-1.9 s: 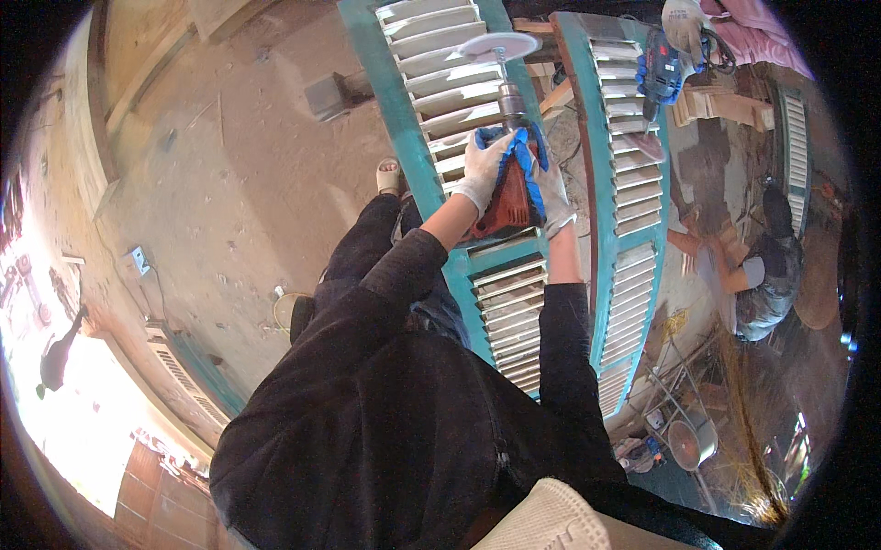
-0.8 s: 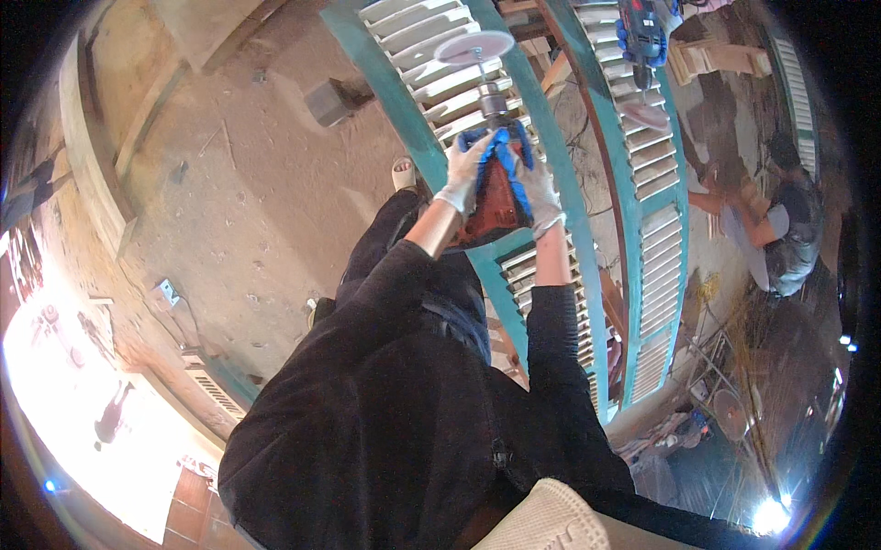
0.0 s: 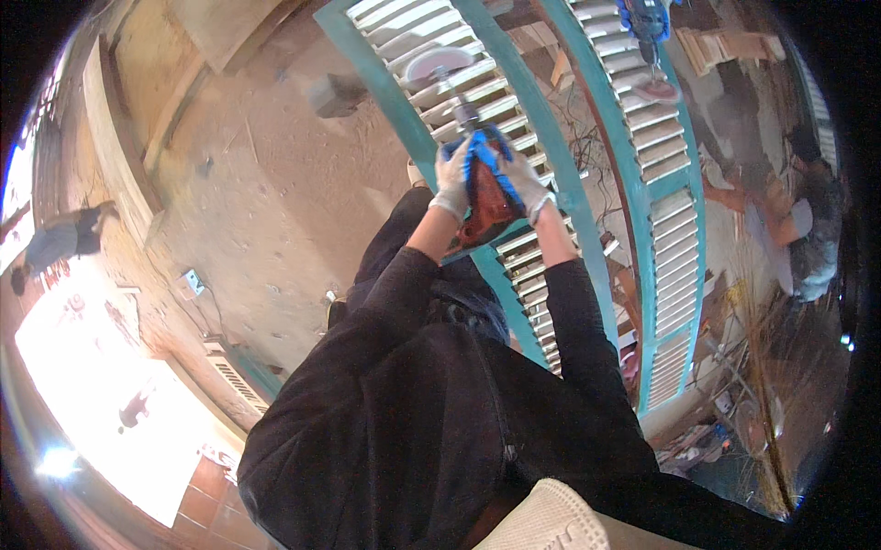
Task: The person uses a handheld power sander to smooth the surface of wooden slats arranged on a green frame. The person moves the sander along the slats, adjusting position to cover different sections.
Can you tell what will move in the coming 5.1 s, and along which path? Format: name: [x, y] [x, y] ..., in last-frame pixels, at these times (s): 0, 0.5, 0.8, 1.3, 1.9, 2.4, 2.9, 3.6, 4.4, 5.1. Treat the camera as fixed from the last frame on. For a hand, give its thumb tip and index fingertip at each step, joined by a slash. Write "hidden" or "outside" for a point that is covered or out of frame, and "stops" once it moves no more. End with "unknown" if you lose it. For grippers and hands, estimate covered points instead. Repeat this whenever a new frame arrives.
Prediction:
orange power drill with sanding disc: [480, 176] [393, 182] [299, 213] [309, 213] [427, 202] [491, 170] [477, 164] [464, 182] [464, 178] [482, 170]
left hand: [470, 133]/[467, 137] [373, 152]/[404, 157] [278, 185]/[321, 181] [295, 174]/[335, 182] [365, 167]/[421, 149] [494, 127]/[507, 134] [488, 122]/[492, 134] [480, 135]/[479, 146] [477, 131]/[476, 141] [491, 120]/[496, 131]
right hand: [485, 150]/[497, 129] [376, 202]/[427, 164] [281, 257]/[327, 210] [284, 265]/[337, 225] [429, 273]/[456, 232] [516, 210]/[517, 188] [496, 195]/[490, 183] [496, 204]/[474, 188] [490, 201]/[470, 185] [515, 189]/[499, 178]

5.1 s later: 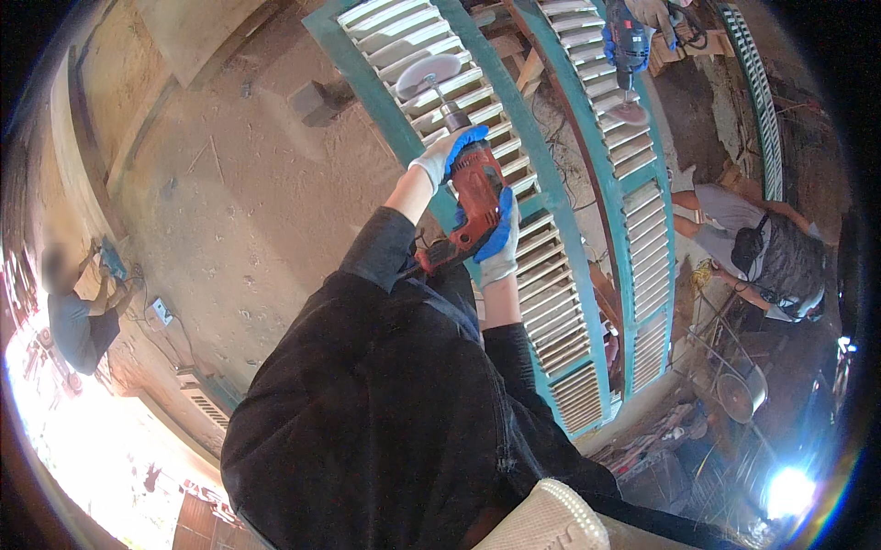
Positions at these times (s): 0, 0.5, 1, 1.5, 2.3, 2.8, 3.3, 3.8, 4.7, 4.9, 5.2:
orange power drill with sanding disc: [474, 176] [511, 162] [499, 161] [470, 181] [469, 185] [516, 184] [479, 195] [497, 185] [482, 193] [463, 194] [478, 189]
left hand: [481, 129]/[484, 139] [508, 111]/[511, 120] [499, 114]/[502, 125] [481, 134]/[477, 145] [480, 134]/[475, 143] [523, 137]/[518, 146] [489, 151]/[485, 159] [510, 137]/[506, 147] [489, 146]/[483, 154] [471, 146]/[466, 154] [492, 143]/[482, 146]
right hand: [507, 193]/[490, 183] [544, 169]/[518, 163] [537, 169]/[517, 162] [506, 193]/[480, 177] [506, 192]/[479, 178] [548, 203]/[521, 187] [509, 214]/[486, 199] [527, 201]/[504, 186] [515, 206]/[490, 191] [500, 207]/[473, 193] [510, 207]/[486, 188]

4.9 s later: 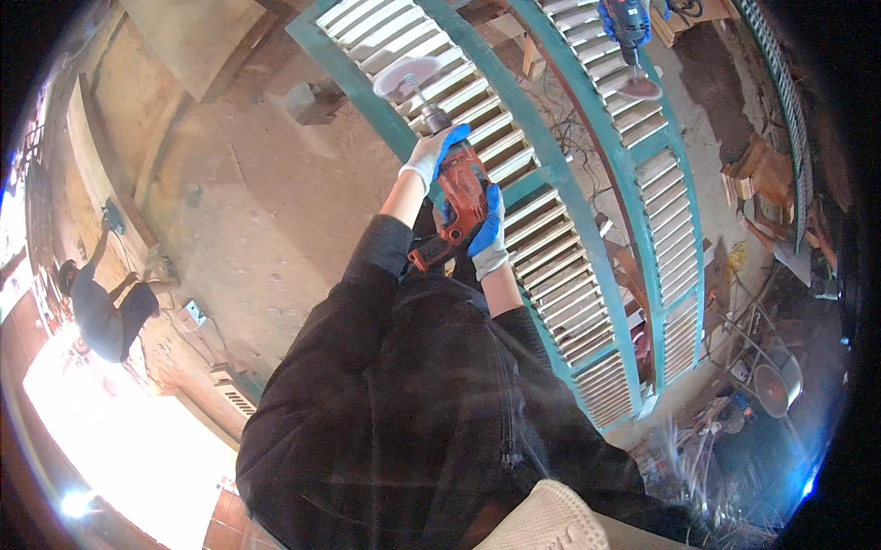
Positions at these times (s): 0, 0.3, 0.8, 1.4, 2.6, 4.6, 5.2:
orange power drill with sanding disc: [458, 175] [472, 168] [460, 187] [508, 149] [466, 166] [521, 176] [491, 178]
left hand: [461, 125]/[459, 134] [479, 119]/[472, 124] [464, 139]/[464, 146] [501, 102]/[506, 109] [448, 150]/[457, 143] [504, 153]/[495, 147] [484, 157]/[476, 153]
right hand: [495, 184]/[468, 173] [506, 182]/[480, 166] [492, 204]/[476, 193] [541, 166]/[526, 156] [492, 197]/[491, 180] [517, 182]/[518, 151] [487, 187]/[496, 157]

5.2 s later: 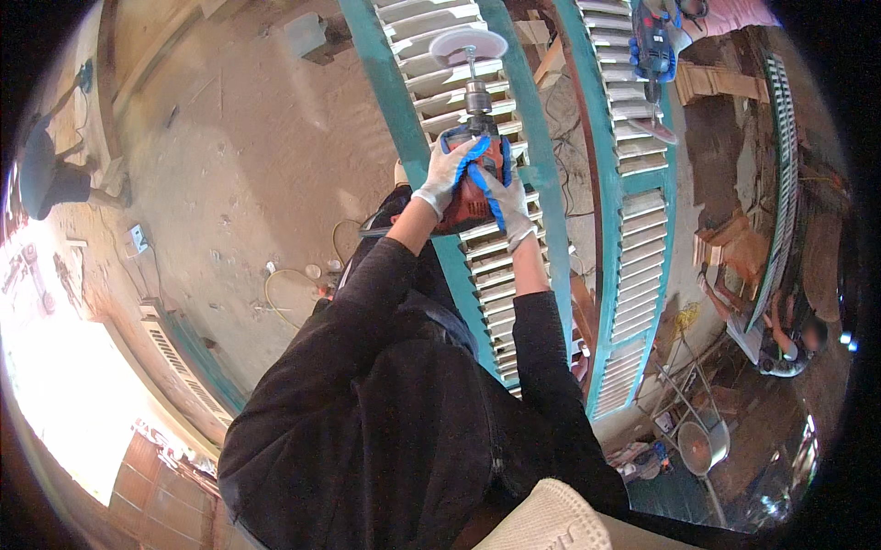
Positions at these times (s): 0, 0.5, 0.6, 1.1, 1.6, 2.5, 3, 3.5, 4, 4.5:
orange power drill with sanding disc: [476, 162] [481, 162] [481, 162] [483, 185] [499, 183] [457, 199] [480, 190] [503, 179] [462, 185] [454, 202]
left hand: [477, 138]/[469, 133] [480, 134]/[472, 128] [477, 133]/[465, 126] [482, 159]/[474, 147] [500, 156]/[488, 147] [460, 171]/[449, 164] [479, 163]/[465, 154] [508, 152]/[494, 141] [467, 166]/[451, 151] [455, 176]/[445, 165]
right hand: [471, 169]/[488, 143] [476, 167]/[499, 141] [474, 163]/[496, 139] [484, 193]/[504, 163] [503, 183]/[524, 157] [469, 192]/[483, 167] [495, 182]/[506, 159] [516, 179]/[523, 161] [477, 187]/[485, 166] [464, 197]/[484, 168]

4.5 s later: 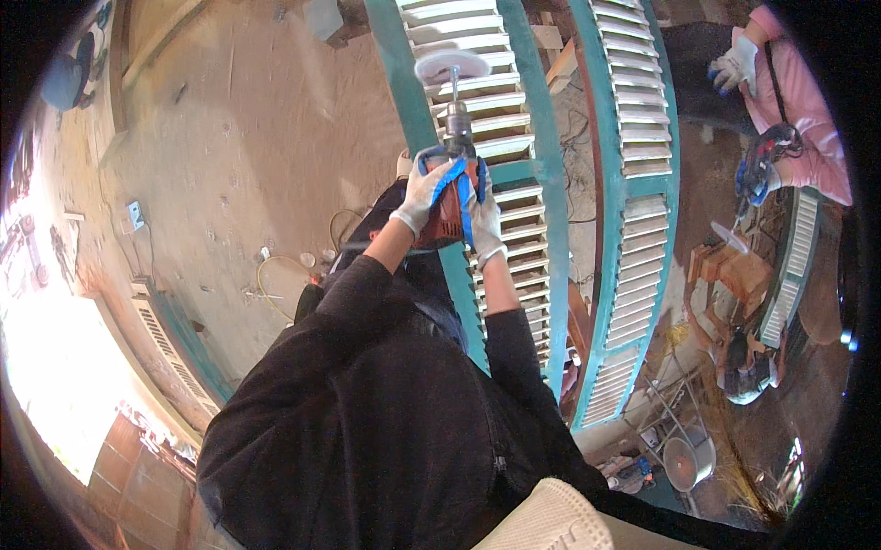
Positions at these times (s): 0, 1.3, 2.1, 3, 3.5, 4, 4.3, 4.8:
orange power drill with sanding disc: [454, 188] [467, 188] [443, 185] [391, 242] [242, 278] [163, 240] [180, 234] [241, 256]
left hand: [458, 162]/[448, 152] [476, 160]/[459, 148] [446, 157]/[438, 151] [349, 182]/[435, 187] [240, 222]/[267, 226] [143, 211]/[172, 203] [159, 181]/[198, 180] [204, 197]/[266, 192]
right hand: [465, 183]/[487, 157] [485, 181]/[491, 165] [461, 184]/[478, 165] [445, 321]/[456, 297] [383, 276]/[380, 248] [420, 331]/[423, 324] [360, 505]/[366, 497] [480, 519]/[491, 488]

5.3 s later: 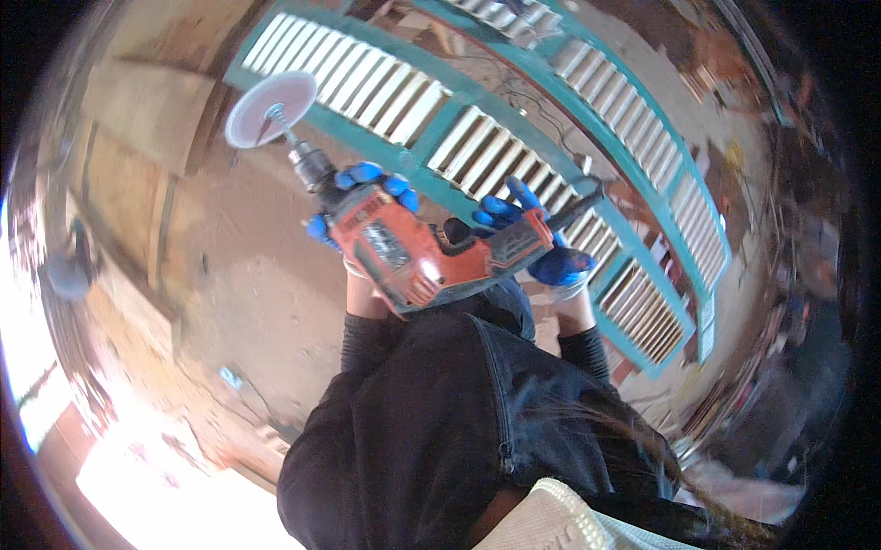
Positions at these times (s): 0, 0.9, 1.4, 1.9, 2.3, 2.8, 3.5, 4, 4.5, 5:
orange power drill with sanding disc: [383, 243] [453, 141] [464, 148] [466, 155] [455, 161] [448, 166] [480, 128] [466, 148] [469, 144] [469, 138]
left hand: [311, 234]/[343, 186] [426, 112]/[439, 104] [439, 120]/[447, 120] [443, 111]/[448, 117] [431, 123]/[436, 127] [426, 129]/[432, 134] [448, 101]/[457, 102] [437, 116]/[444, 119] [441, 115]/[447, 117] [443, 103]/[449, 108]
right hand: [600, 252]/[505, 187] [550, 111]/[551, 107] [545, 105]/[536, 115] [550, 134]/[541, 142] [536, 134]/[526, 142] [529, 140]/[519, 151] [551, 83]/[543, 92] [540, 111]/[533, 121] [544, 106]/[534, 116] [549, 105]/[539, 115]

